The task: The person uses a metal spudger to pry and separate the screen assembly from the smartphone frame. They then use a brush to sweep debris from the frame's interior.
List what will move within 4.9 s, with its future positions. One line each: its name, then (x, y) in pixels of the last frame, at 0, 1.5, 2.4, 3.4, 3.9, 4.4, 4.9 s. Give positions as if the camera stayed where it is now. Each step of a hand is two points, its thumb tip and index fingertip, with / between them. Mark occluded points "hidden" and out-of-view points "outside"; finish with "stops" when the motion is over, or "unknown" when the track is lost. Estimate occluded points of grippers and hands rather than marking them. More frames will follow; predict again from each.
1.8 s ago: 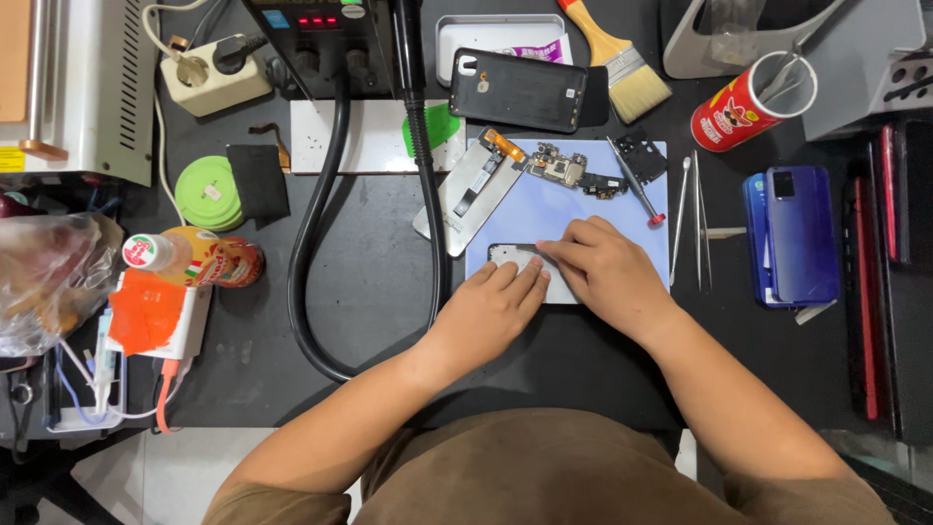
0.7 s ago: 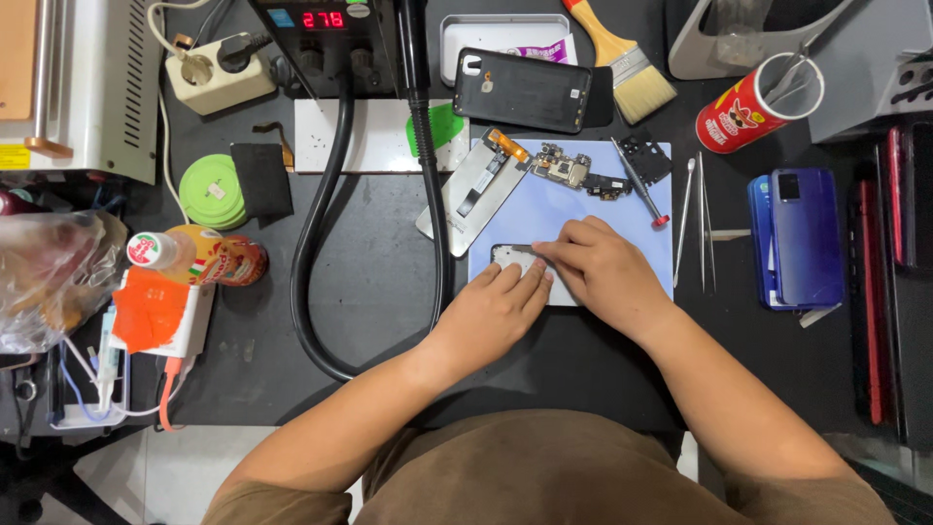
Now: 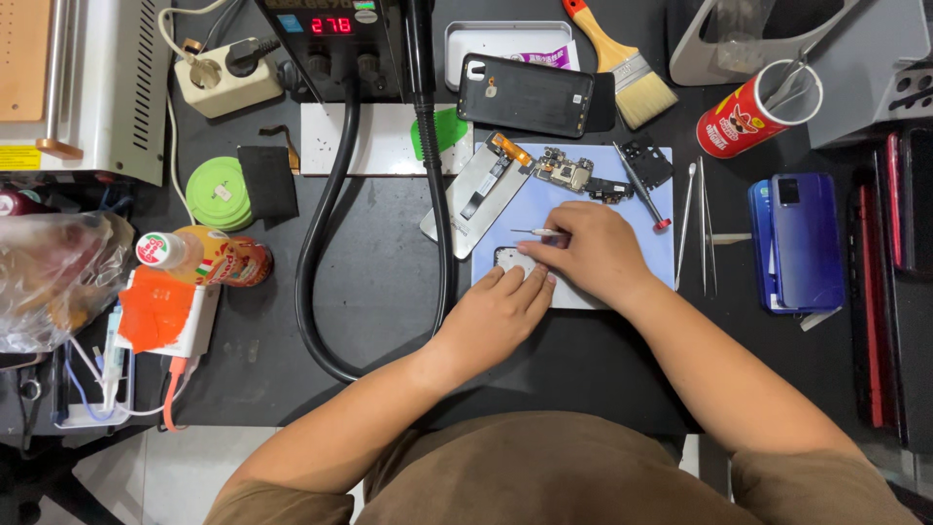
smartphone frame with silver inner plate: (560, 279) (567, 280) (573, 206) (537, 224) (550, 246) (551, 247) (544, 228)
metal spudger with dark blade: (548, 233) (602, 200) (635, 213) (651, 205) (631, 211) (628, 212) (686, 205)
left hand: (526, 311)/(545, 275) (527, 310)/(549, 274) (520, 228)/(553, 205) (539, 227)/(548, 226) (559, 253)/(560, 256) (558, 251)/(559, 258) (536, 226)/(547, 224)
right hand: (524, 250)/(557, 243) (576, 208)/(594, 200) (652, 190)/(618, 200) (595, 224)/(636, 221) (577, 219)/(622, 235) (573, 222)/(608, 230) (643, 191)/(660, 220)

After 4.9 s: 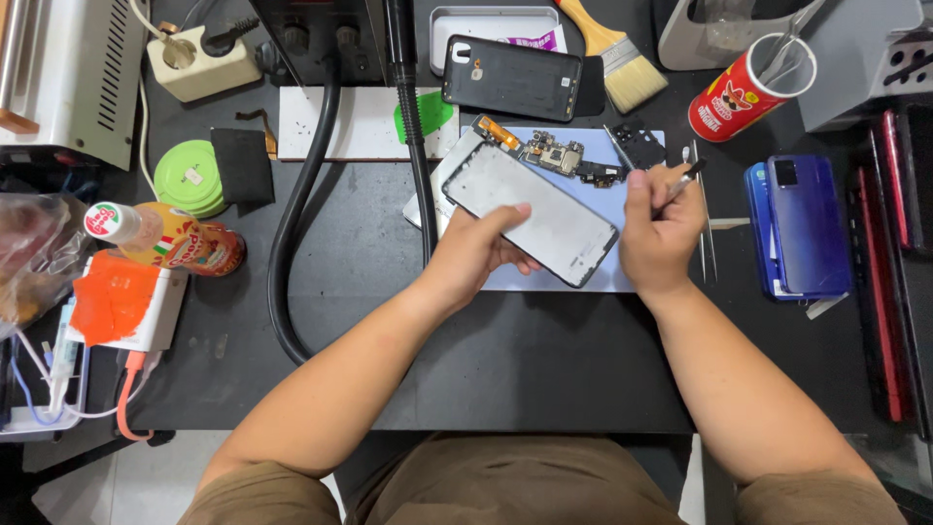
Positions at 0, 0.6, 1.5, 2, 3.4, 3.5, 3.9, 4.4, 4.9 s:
smartphone frame with silver inner plate: (529, 213) (523, 209) (510, 206) (509, 205) (494, 189) (493, 188) (501, 178) (478, 216) (488, 219)
metal spudger with dark blade: (675, 187) (644, 213) (603, 218) (608, 223) (642, 235) (641, 236) (647, 221) (627, 213) (574, 240)
left hand: (520, 209)/(532, 209) (508, 203)/(522, 182) (531, 211)/(532, 200) (525, 207)/(527, 192) (498, 186)/(499, 162) (498, 187)/(498, 165) (536, 230)/(529, 165) (532, 254)/(490, 167) (531, 252)/(495, 181)
right hand: (631, 174)/(649, 204) (621, 201)/(623, 216) (574, 205)/(585, 204) (573, 203)/(584, 207) (610, 204)/(605, 206) (605, 205)/(604, 208) (592, 209)/(596, 186) (631, 222)/(633, 196) (573, 250)/(566, 230)

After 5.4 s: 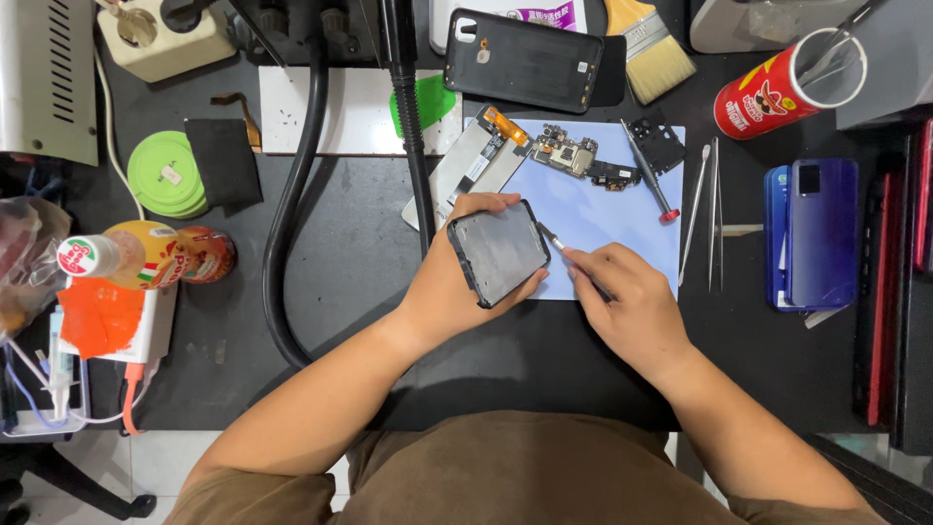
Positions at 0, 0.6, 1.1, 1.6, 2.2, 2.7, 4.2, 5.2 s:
smartphone frame with silver inner plate: (499, 252) (499, 254) (500, 256) (501, 256) (502, 256) (504, 257) (486, 234) (507, 253)
metal spudger with dark blade: (571, 257) (571, 261) (569, 262) (567, 264) (558, 252) (551, 241) (566, 225) (737, 201)
right hand: (573, 271)/(566, 251) (572, 276)/(565, 256) (569, 278)/(563, 258) (567, 278)/(557, 257) (564, 270)/(554, 250) (555, 261)/(546, 237) (570, 240)/(561, 219) (710, 218)/(719, 198)

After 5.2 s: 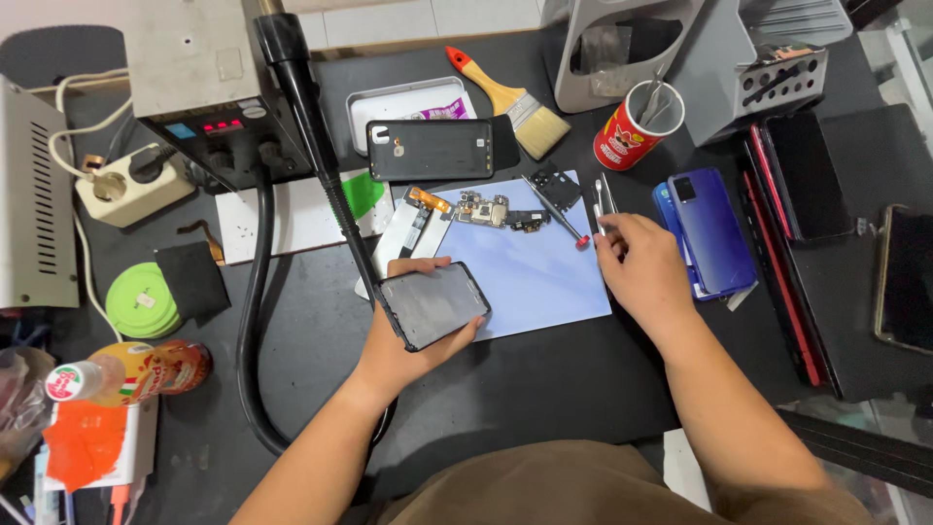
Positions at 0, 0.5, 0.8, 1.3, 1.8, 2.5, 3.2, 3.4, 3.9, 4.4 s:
metal spudger with dark blade: (599, 222) (596, 224) (596, 222) (592, 214) hidden hidden (588, 263) stops
right hand: (598, 240)/(601, 223) (592, 236)/(594, 219) (596, 236)/(602, 221) (597, 230)/(598, 223) (554, 233)/(564, 210) (559, 230)/(557, 215) (526, 172)/(531, 168) (523, 176)/(531, 170) (529, 170)/(538, 161) (527, 173)/(539, 154)

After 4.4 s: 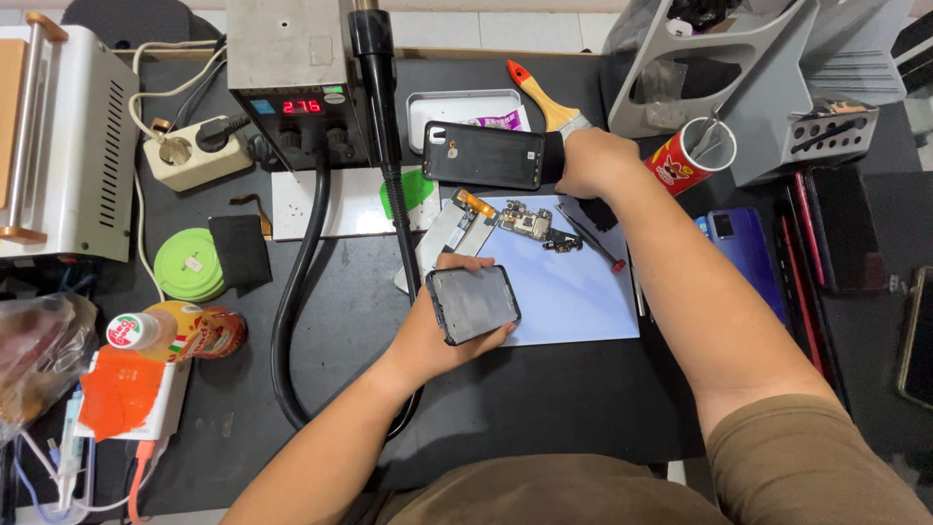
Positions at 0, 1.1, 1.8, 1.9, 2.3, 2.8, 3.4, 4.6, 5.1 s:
left hand: (509, 329)/(479, 270) (508, 332)/(478, 273) (507, 335)/(483, 273) (507, 335)/(482, 271) (511, 334)/(482, 272) (512, 335)/(481, 271) (510, 336)/(477, 273) (498, 346)/(465, 266) (505, 362)/(480, 277)
right hand: (566, 191)/(579, 174) (564, 182)/(571, 187) (574, 172)/(585, 166) (581, 164)/(590, 158) (590, 148)/(608, 138) (600, 145)/(624, 135) (526, 103)/(543, 67) (553, 298)/(551, 259) (543, 297)/(545, 266)

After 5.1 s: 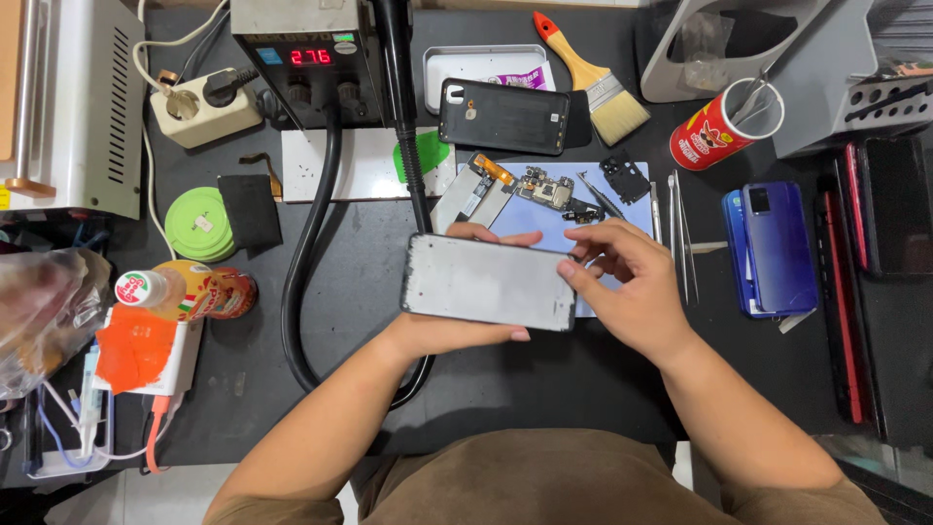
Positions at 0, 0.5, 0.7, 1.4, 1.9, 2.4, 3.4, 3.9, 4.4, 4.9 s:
smartphone frame with silver inner plate: (488, 283) (503, 293) (502, 293) (512, 303) (508, 294) (505, 286) (502, 288) (494, 280) (499, 291) (502, 292)
left hand: (520, 335)/(498, 245) (526, 351)/(519, 262) (530, 352)/(520, 262) (535, 360)/(532, 272) (536, 352)/(528, 264) (534, 345)/(522, 254) (532, 341)/(521, 254) (524, 334)/(504, 245) (526, 343)/(512, 258) (529, 347)/(521, 263)
right hand: (564, 269)/(568, 237) (555, 274)/(561, 249) (563, 280)/(566, 252) (570, 288)/(581, 264) (566, 273)/(583, 257) (570, 270)/(586, 253) (559, 270)/(566, 248) (611, 246)/(638, 243) (573, 269)/(574, 275) (564, 271)/(581, 280)

